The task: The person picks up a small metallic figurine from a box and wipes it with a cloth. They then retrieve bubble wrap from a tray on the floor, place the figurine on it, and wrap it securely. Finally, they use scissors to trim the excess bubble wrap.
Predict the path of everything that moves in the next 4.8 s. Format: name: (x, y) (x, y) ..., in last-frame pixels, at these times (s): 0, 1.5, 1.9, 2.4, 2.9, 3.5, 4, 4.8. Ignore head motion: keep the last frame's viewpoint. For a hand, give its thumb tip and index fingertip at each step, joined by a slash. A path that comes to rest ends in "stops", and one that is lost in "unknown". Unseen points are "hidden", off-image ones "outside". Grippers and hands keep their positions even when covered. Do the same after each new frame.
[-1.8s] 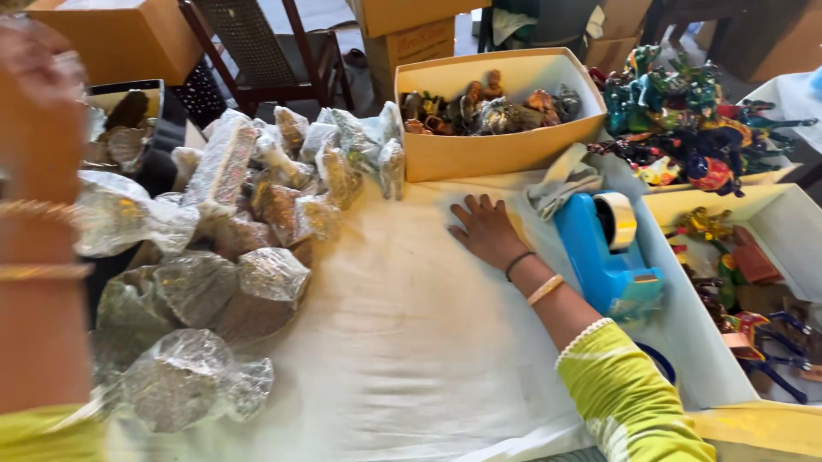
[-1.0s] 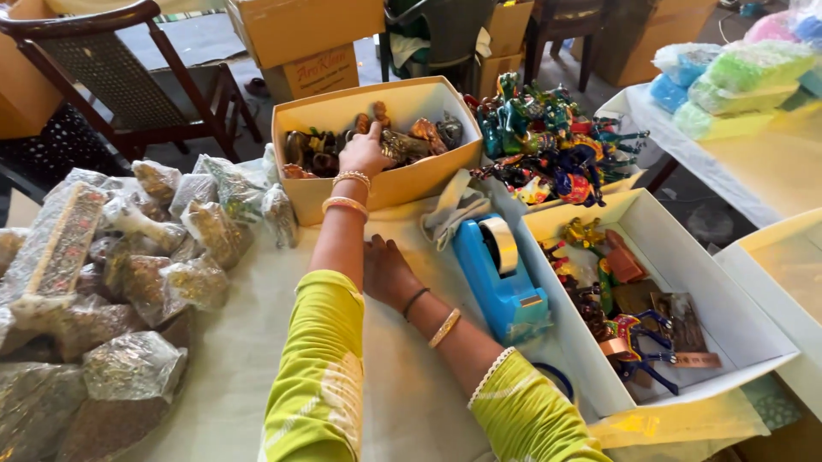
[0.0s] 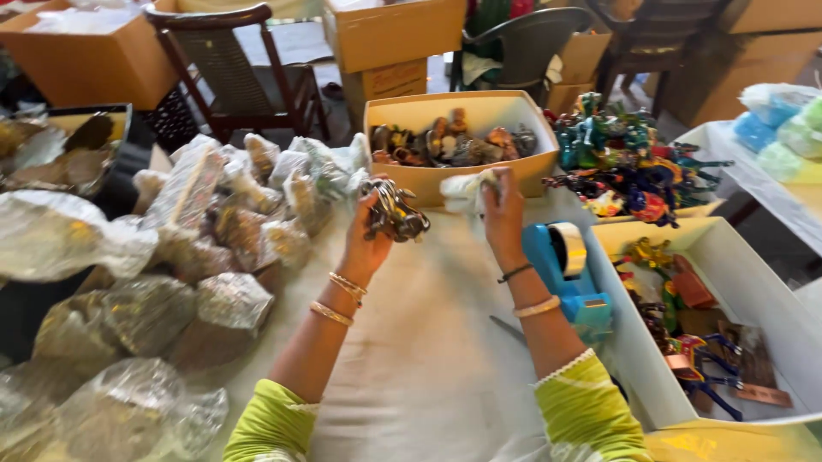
small metallic animal figurine: (393, 212) (421, 220) (405, 226) (397, 226) (371, 241) (401, 239) (413, 254) (392, 256)
off-white wiping cloth: (467, 191) (426, 246) (399, 258) (404, 267) (384, 222) (426, 201) (434, 214) (483, 216)
left hand: (374, 192)/(385, 178) (393, 221)/(394, 210) (399, 220)/(385, 209) (397, 243)/(381, 183) (356, 206)/(367, 199) (378, 209)/(395, 205) (379, 215)/(414, 228) (370, 222)/(384, 225)
right hand: (475, 193)/(477, 185) (463, 203)/(430, 200) (430, 240)/(400, 230) (418, 228)/(405, 229) (407, 256)/(390, 225) (418, 230)/(417, 211) (450, 211)/(441, 216) (485, 248)/(495, 214)

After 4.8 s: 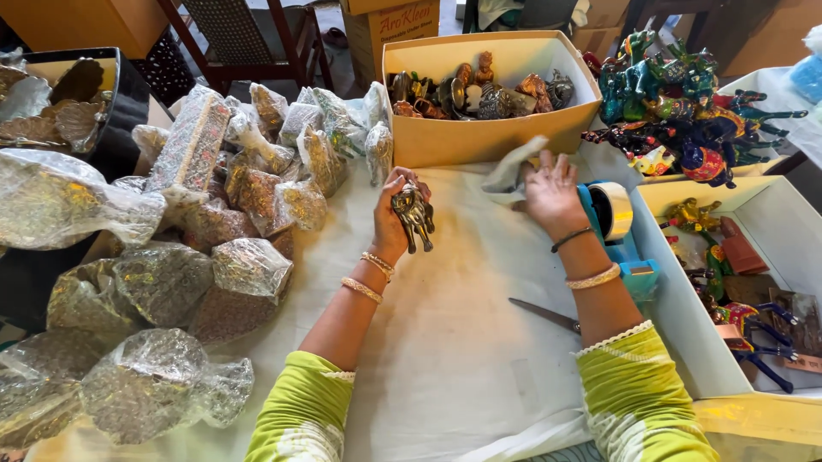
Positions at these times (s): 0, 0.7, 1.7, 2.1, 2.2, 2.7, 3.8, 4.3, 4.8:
small metallic animal figurine: (412, 214) (399, 204) (427, 234) (422, 240) (422, 228) (425, 223) (427, 220) (427, 220) hidden
off-white wiping cloth: (516, 172) (534, 183) (520, 169) (514, 175) (515, 180) (515, 180) hidden hidden hidden
blue-handled scissors: (565, 321) (565, 321) (565, 321) (565, 321) (565, 321) (573, 366) hidden hidden hidden
left hand: (393, 177)/(408, 181) (359, 165)/(395, 177) (435, 201)/(441, 205) (440, 213)/(442, 197) (439, 236)/(442, 195) (438, 226)/(430, 195) outside outside outside
right hand: (514, 207)/(526, 169) (440, 218)/(445, 211) (508, 205)/(506, 180) (514, 202)/(510, 184) (495, 242)/(499, 215) (518, 310)/(510, 284) (465, 221)/(486, 222) unknown

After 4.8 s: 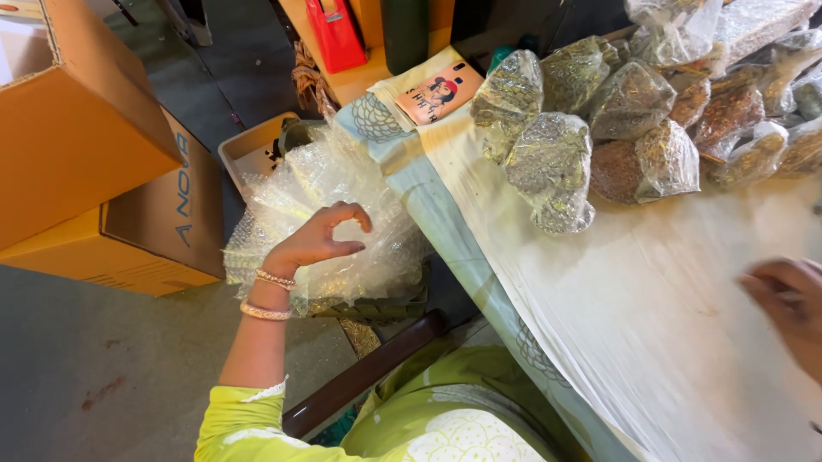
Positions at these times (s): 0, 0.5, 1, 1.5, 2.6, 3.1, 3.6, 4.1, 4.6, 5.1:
pile of bubble wrap pieces: (327, 218) (334, 215) (332, 200) (344, 215) (338, 210) (325, 186) (321, 192) (336, 175) (324, 168) (326, 184)
left hand: (362, 248)/(362, 230) (382, 209)/(375, 180) (383, 177)/(383, 169) (375, 225)/(365, 201) (385, 236)/(371, 213) (387, 166)/(383, 150) (378, 172)/(368, 153) (391, 253)/(391, 210) (356, 166)/(357, 150) (371, 173)/(368, 158)

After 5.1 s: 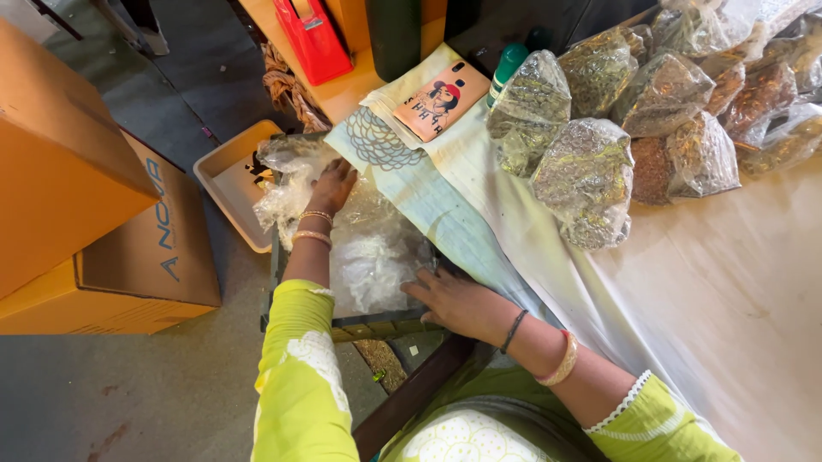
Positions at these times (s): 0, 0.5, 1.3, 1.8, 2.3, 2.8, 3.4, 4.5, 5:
small bubble wrap sheet: (370, 269) (370, 269) (370, 269) (411, 300) (434, 271) (479, 239) (536, 245) (700, 269) outside
pile of bubble wrap pieces: (308, 193) (311, 192) (332, 219) stops
left hand: (357, 175)/(352, 158) (347, 165)/(340, 152) (364, 307)/(361, 297) (385, 313)/(395, 262) (377, 289)/(387, 250) (382, 291)/(389, 273) (411, 306)/(399, 278) (380, 297)/(389, 292) (402, 326)/(405, 314)
right hand: (425, 323)/(405, 286) (429, 327)/(409, 296) (441, 295)/(400, 271) (439, 289)/(398, 272) (457, 244)/(440, 221) (517, 205)/(507, 179) (596, 214)/(593, 186) (741, 262)/(748, 247) outside

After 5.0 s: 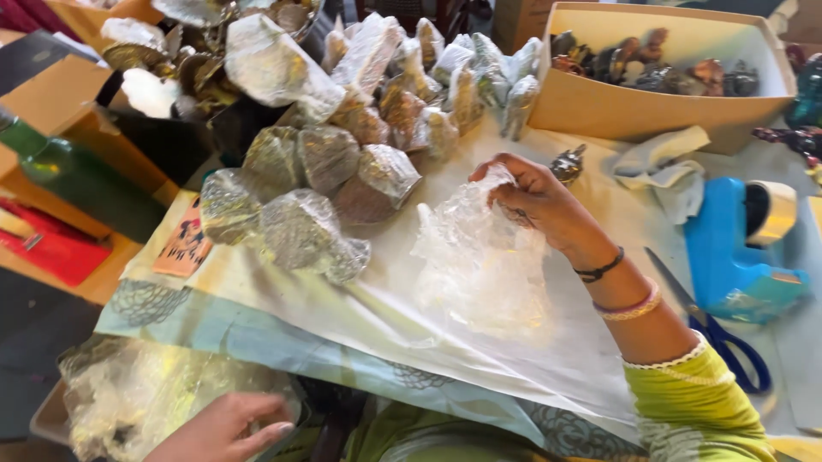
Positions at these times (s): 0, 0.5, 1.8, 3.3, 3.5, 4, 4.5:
small bubble wrap sheet: (478, 257) (530, 174) (567, 184) (568, 181) (558, 174) (563, 156) (572, 168)
left hand: (286, 424)/(291, 412) (487, 163)/(488, 162) (597, 309)/(610, 298) (315, 432)/(320, 413) (295, 434)/(289, 419) (558, 229)/(540, 139) (538, 115)/(550, 109)
right hand: (491, 193)/(475, 179) (579, 156)/(574, 126) (619, 133)/(616, 146) (632, 124)/(641, 152) (603, 127)/(600, 137) (624, 110)/(621, 114) (635, 126)/(629, 126)

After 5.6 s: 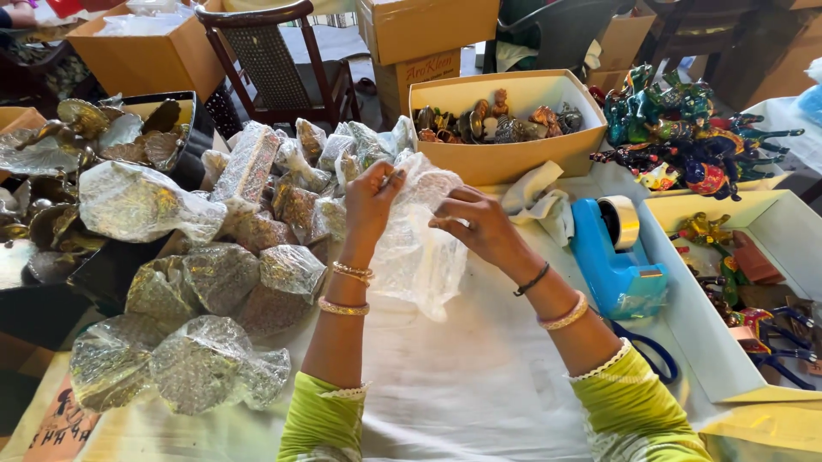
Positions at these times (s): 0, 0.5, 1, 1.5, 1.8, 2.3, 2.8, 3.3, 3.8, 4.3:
small bubble wrap sheet: (417, 237) (395, 230) (404, 221) (425, 214) (452, 206) (419, 250) (430, 255) (432, 256) (443, 273) (447, 274)
left hand: (403, 174)/(398, 182) (310, 162)/(312, 171) (303, 154)/(314, 159) (390, 174)/(400, 156) (383, 192)/(391, 170) (416, 168)/(404, 156) (418, 178)/(417, 169) (421, 183)/(422, 170) (444, 202)/(438, 182) (444, 203)/(440, 194)
right hand: (433, 226)/(443, 219) (486, 247)/(501, 236) (527, 240)/(531, 221) (451, 201)/(451, 169) (495, 166)/(496, 147) (445, 201)/(452, 179) (450, 194)/(454, 204) (446, 197)/(447, 193) (454, 196)/(451, 195) (454, 203)/(458, 200)

